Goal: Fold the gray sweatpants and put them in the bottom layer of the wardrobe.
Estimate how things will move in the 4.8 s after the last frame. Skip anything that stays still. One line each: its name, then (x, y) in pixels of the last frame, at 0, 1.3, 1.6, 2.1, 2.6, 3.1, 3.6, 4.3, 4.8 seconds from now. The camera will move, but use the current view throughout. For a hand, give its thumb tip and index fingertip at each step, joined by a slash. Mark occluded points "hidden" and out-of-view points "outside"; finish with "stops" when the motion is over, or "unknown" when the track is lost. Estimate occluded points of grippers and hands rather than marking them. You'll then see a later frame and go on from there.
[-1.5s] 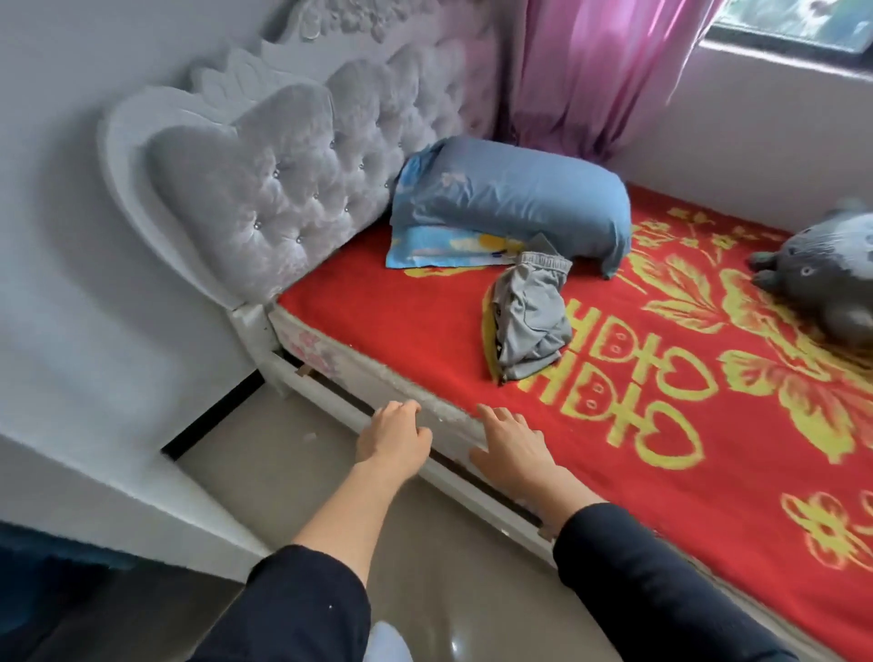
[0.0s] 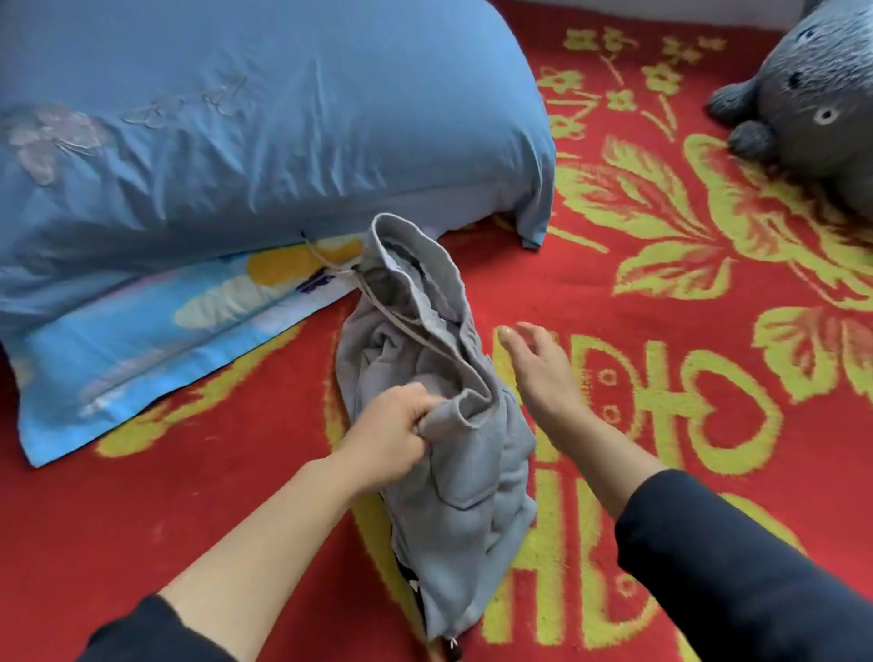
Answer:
gray sweatpants: (443, 430) outside hidden hidden hidden hidden outside outside outside
left hand: (417, 433)/(442, 443) outside unknown
right hand: (498, 327)/(511, 319) outside unknown

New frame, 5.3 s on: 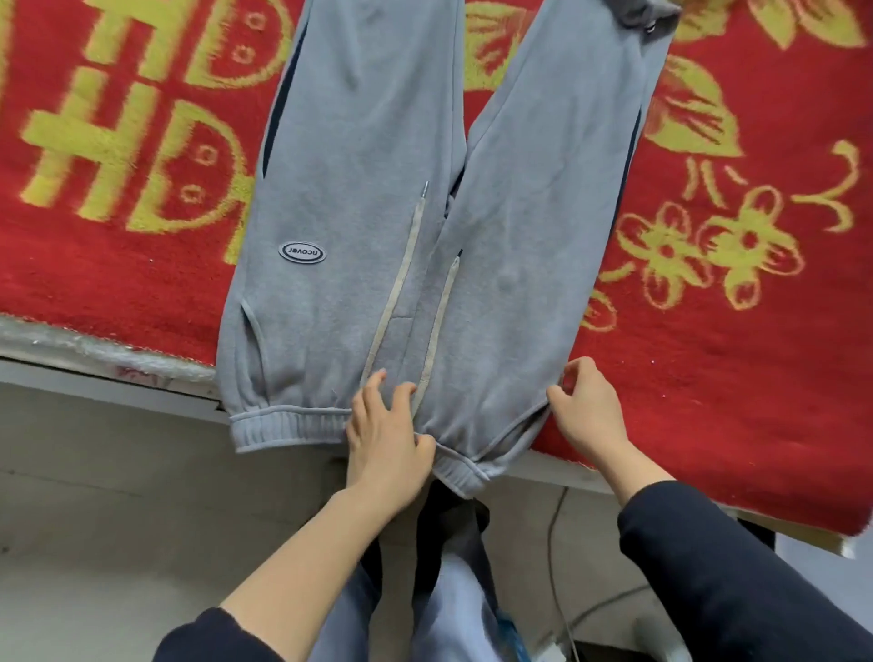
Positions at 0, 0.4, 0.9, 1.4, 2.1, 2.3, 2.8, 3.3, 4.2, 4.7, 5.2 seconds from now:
gray sweatpants: (434, 239) (439, 233) (431, 231) (347, 195) (352, 190) (351, 167) (394, 154) (382, 108) (364, 102) (356, 163) (351, 173)
left hand: (422, 426)/(411, 378) (517, 436)/(487, 389) (438, 435)/(458, 416) (225, 407)/(218, 404) (212, 369)/(204, 356) (267, 247)/(246, 202) (385, 159)/(391, 111) (356, 111)/(373, 91) (294, 99)/(289, 103) (282, 183)/(275, 198) (265, 245)/(262, 207)
right hand: (554, 385)/(562, 377) (550, 364)/(562, 360) (504, 293)/(519, 288) (259, 254)/(268, 234) (336, 252)/(329, 248) (421, 169)/(419, 168) (549, 97)/(599, 67) outside (359, 50)/(359, 11) (391, 202)/(404, 161) (390, 270)/(438, 207)

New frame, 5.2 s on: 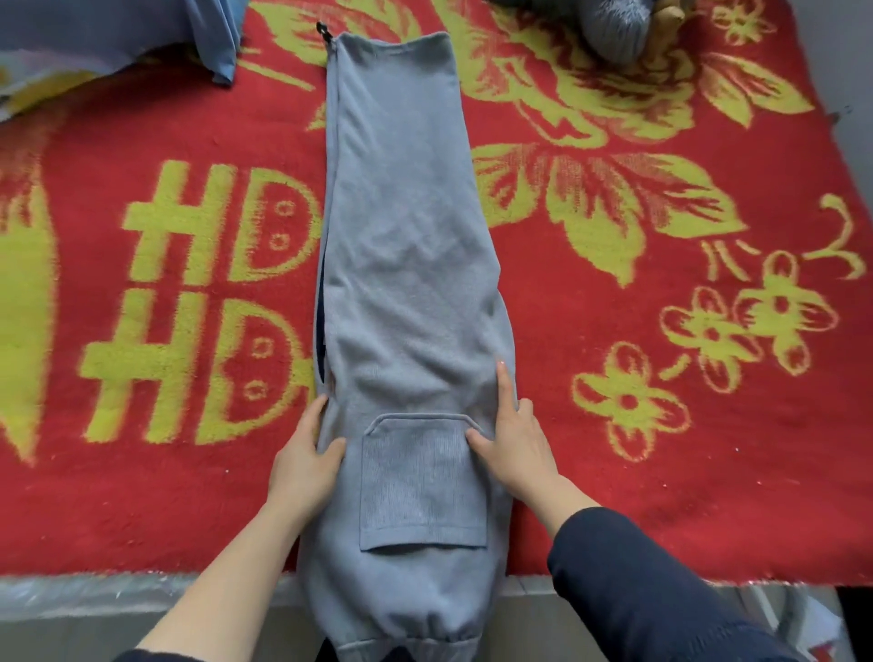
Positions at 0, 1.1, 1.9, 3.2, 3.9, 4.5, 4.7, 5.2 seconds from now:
gray sweatpants: (412, 341) (434, 425) (436, 415) (414, 267) (420, 257) (476, 360) (467, 327) (452, 338)
left hand: (342, 434)/(329, 391) (392, 658)/(385, 634) (327, 402)/(333, 405) (408, 369)/(410, 319) (391, 373)/(396, 364) (417, 379)/(429, 385) (400, 292)/(409, 298) (395, 265)/(399, 229)
right hand: (467, 427)/(502, 356) (507, 619)/(498, 626) (563, 391)/(530, 391) (467, 358)/(453, 315) (493, 324)/(524, 331) (529, 342)/(538, 341) (501, 256)/(529, 256) (461, 283)/(450, 234)

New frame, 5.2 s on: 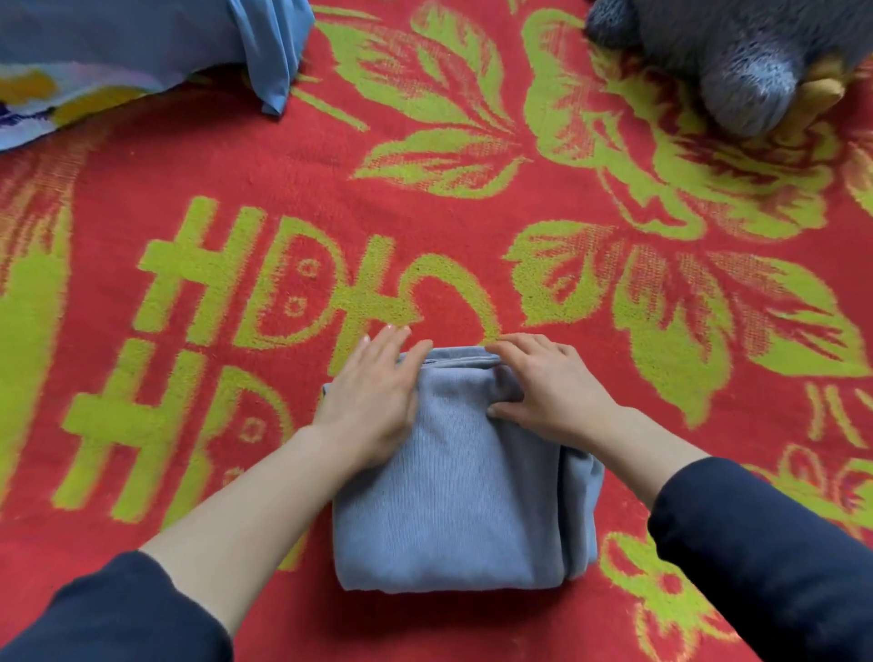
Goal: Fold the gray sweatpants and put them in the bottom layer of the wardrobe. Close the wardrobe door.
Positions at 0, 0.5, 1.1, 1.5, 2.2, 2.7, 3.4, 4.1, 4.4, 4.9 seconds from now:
gray sweatpants: (461, 478) (438, 520) hidden hidden hidden hidden outside hidden hidden hidden
left hand: (411, 375)/(424, 327) (417, 436)/(391, 415) outside outside unknown
right hand: (486, 406)/(485, 338) (478, 435)/(486, 400) outside outside outside outside outside unknown

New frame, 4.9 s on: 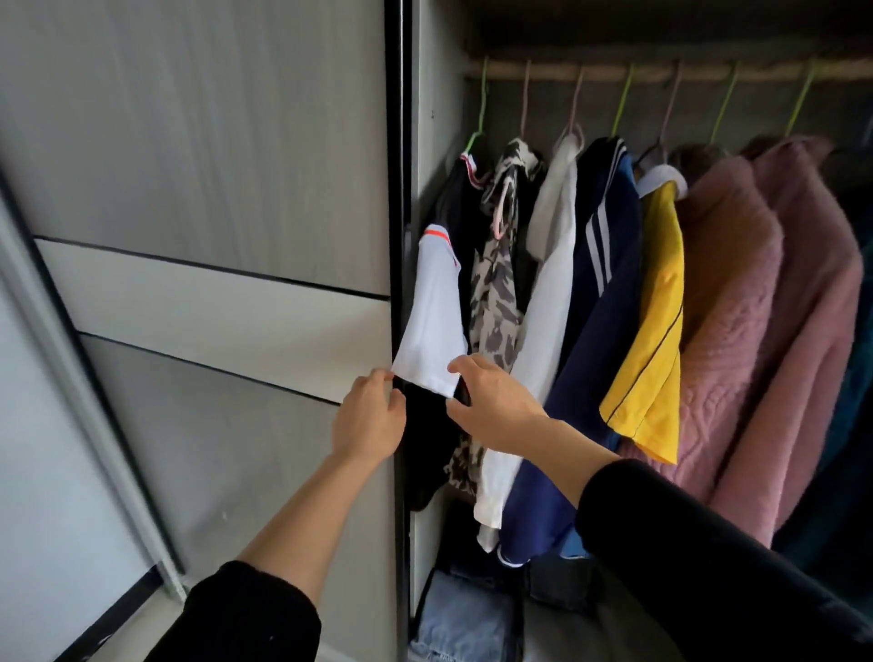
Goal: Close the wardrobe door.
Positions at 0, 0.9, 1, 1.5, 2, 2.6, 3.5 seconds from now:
gray sliding wardrobe door: (225, 328) (231, 283) (234, 282) (300, 292) (400, 304) (587, 293) (736, 320)
left hand: (391, 386)/(389, 371) (398, 311)/(383, 321) (404, 312)/(387, 323) (494, 326)/(482, 337) (649, 352)/(638, 336) (813, 395)/(859, 271) outside
right hand: (449, 390)/(449, 357) (382, 221)/(407, 213) (386, 219)/(411, 215) (487, 228)/(511, 215) (695, 251)/(714, 235) outside outside

